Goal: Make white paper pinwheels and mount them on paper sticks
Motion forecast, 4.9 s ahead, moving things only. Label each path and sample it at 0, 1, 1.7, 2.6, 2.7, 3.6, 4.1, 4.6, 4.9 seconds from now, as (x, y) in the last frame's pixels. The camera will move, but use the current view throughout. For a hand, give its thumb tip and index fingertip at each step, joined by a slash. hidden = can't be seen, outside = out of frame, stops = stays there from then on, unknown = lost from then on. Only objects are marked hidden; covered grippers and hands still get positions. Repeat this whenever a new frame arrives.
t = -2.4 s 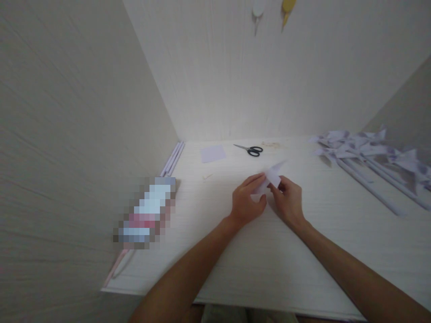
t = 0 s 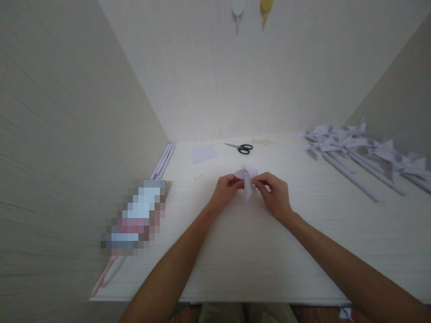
white paper pinwheel head: (247, 179) (244, 182) (234, 179) (232, 177) (232, 179) (252, 183) stops
left hand: (247, 182)/(246, 184) (246, 186)/(247, 188) (235, 180)/(234, 181) (233, 181)/(231, 176) (235, 183)/(233, 179) (219, 158)/(216, 162) (170, 159)/(171, 158) unknown

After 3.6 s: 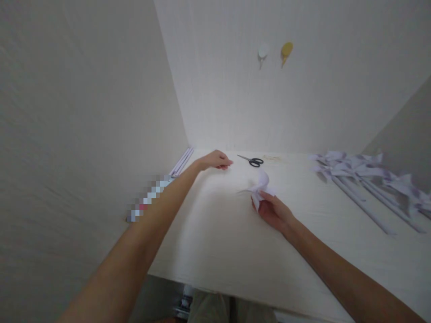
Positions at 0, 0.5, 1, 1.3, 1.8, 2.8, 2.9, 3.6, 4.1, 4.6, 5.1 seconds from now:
white paper pinwheel head: (258, 190) (257, 191) (257, 191) (259, 190) (275, 187) (274, 187) (275, 187) (275, 186) (273, 186) stops
rolled white paper stick: hidden hidden hidden (192, 155) (241, 186) (241, 208) (243, 211) (248, 229) stops
left hand: (232, 165)/(228, 168) (187, 161)/(188, 160) unknown
right hand: (257, 193)/(259, 188) (256, 193)/(256, 189) (255, 194)/(255, 188) (258, 193)/(258, 188) (274, 189)/(274, 187) (275, 190)/(274, 186) (275, 190)/(274, 187) (273, 189)/(273, 187) (271, 187)/(272, 186) stops

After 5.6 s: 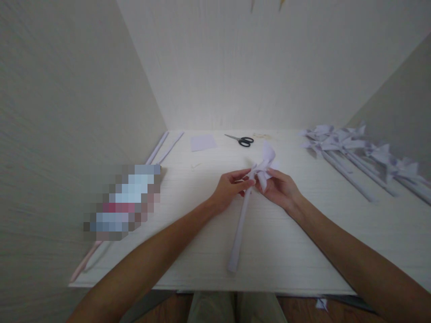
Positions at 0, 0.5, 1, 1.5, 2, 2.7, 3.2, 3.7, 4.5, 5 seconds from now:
white paper pinwheel head: (263, 168) (261, 167) (258, 169) (264, 160) (263, 159) (248, 150) (235, 143) stops
rolled white paper stick: (242, 217) (242, 221) (242, 223) (243, 206) (241, 203) (245, 198) (242, 192) (243, 188) stops
left hand: (255, 182)/(255, 171) (255, 184)/(255, 183) (255, 185)/(253, 185) (259, 185)/(264, 186) (254, 180)/(256, 186) (250, 173)/(252, 177) (238, 165)/(241, 168) (242, 167)/(244, 168) (237, 166)/(245, 165) (242, 167)/(246, 167)
right hand: (263, 170)/(262, 166) (262, 170)/(259, 166) (259, 170)/(255, 168) (267, 162)/(265, 164) (285, 154)/(282, 150) (265, 165)/(260, 166) (238, 193)/(250, 198) (237, 200)/(252, 203) stops

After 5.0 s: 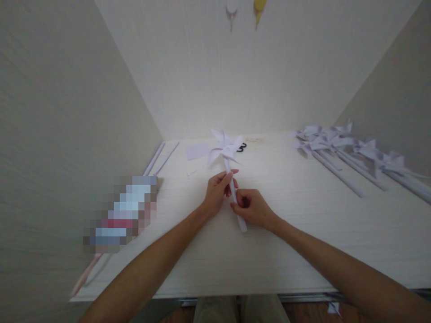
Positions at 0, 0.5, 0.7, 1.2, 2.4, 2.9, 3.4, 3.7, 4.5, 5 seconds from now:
white paper pinwheel head: (225, 148) (227, 148) (226, 148) (224, 149) (358, 142) (356, 156) stops
rolled white paper stick: (234, 193) (234, 192) (235, 192) (234, 193) (387, 182) (382, 190) stops
left hand: (232, 173)/(238, 172) (231, 173)/(238, 171) (228, 171)/(239, 171) (231, 172)/(238, 172) (233, 177)/(233, 172) (234, 177)/(233, 176) (229, 174)/(226, 182) (229, 174)/(224, 180) (207, 148)/(196, 146) (206, 148)/(193, 145)
right hand: (233, 205)/(245, 208) (235, 204)/(246, 207) (235, 204)/(246, 207) (234, 205)/(245, 207) (383, 186)/(382, 185) (392, 193)/(400, 192) (253, 186)/(253, 187) (232, 188)/(232, 189) stops

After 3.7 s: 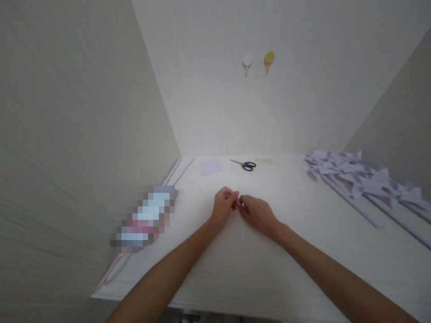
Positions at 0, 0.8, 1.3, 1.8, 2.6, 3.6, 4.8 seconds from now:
left hand: (240, 191)/(235, 196) (219, 165)/(210, 163) (218, 165)/(206, 162) (218, 165)/(207, 160) (218, 164)/(209, 158) (223, 166)/(217, 162) (219, 166)/(216, 161)

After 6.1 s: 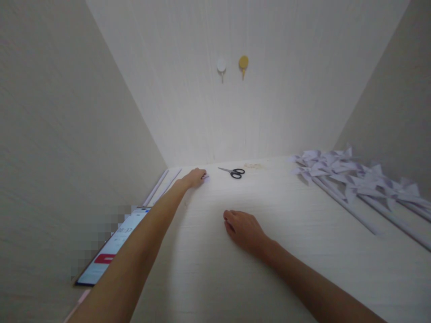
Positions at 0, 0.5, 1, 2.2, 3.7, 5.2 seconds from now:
square white paper sheet: (201, 177) (202, 159) (221, 212) (231, 215) (245, 247) (245, 249)
left hand: (202, 179)/(205, 179) (199, 157)/(197, 161) (213, 200)/(208, 207) (209, 198)/(225, 207) (247, 239)/(245, 244) (248, 241)/(245, 246)
right hand: (229, 222)/(226, 223) (230, 220)/(227, 220) (245, 209)/(236, 205) (243, 214)/(247, 219) (245, 214)/(244, 216) (245, 214)/(243, 217)

